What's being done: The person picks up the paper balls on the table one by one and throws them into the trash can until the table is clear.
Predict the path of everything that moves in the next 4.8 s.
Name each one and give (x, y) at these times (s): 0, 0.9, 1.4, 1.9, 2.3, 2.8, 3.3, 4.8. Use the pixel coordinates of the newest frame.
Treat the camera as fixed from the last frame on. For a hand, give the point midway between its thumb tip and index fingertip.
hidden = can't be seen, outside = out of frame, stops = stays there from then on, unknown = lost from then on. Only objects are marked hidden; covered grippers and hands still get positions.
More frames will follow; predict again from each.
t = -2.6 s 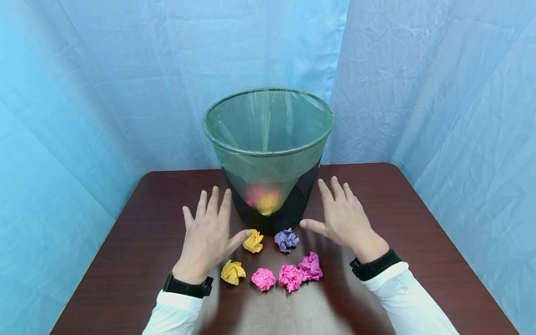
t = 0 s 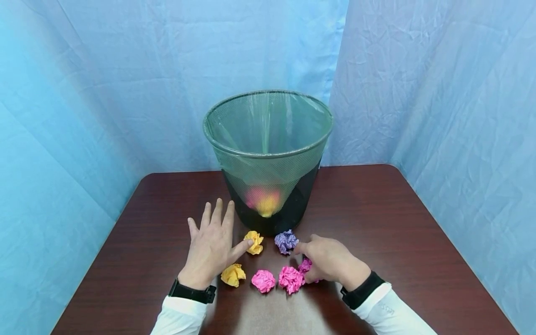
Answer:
magenta crumpled paper ball: (307, 267) (305, 269) (305, 265) (307, 252) (309, 241) (312, 229) (315, 220) (323, 189)
pink crumpled paper ball: (291, 279) (291, 279) (291, 279) (289, 266) stops
right hand: (300, 267) (303, 274) (305, 269) (304, 256) (306, 245) (309, 233) (311, 222) (318, 191)

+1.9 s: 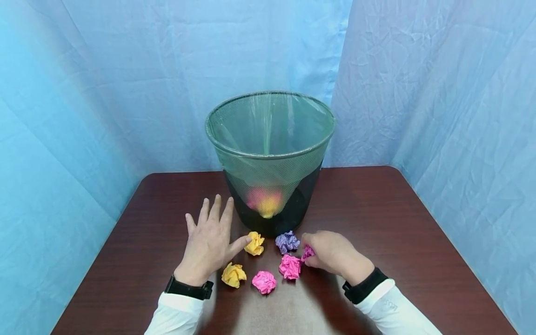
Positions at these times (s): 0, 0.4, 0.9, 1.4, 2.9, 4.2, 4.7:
magenta crumpled paper ball: (308, 253) (311, 242) (314, 231) (316, 222) (326, 190) (340, 163) (344, 154)
left hand: (242, 218) (241, 213) (239, 207) (238, 202) (236, 189) unknown
right hand: (305, 257) (307, 247) (310, 234) (312, 223) (319, 192) (333, 165) (337, 156)

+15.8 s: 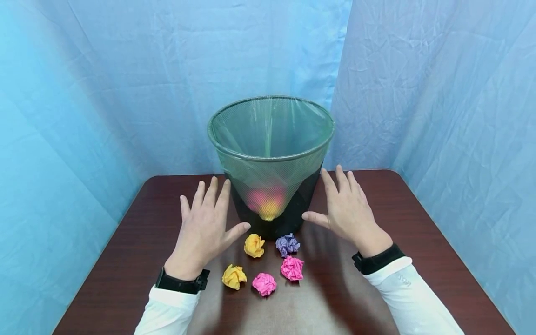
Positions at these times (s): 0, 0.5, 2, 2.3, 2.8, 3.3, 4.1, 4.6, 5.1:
right hand: (316, 192) (315, 197) (313, 202) stops

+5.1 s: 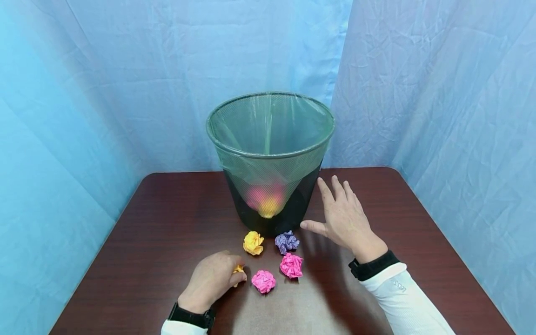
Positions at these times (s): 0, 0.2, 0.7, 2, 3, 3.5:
yellow crumpled paper ball: (239, 272) (239, 272) (238, 274) (231, 237) (223, 209) (215, 195)
left hand: (246, 275) (246, 275) (243, 277) (238, 236) (229, 208) (222, 195)

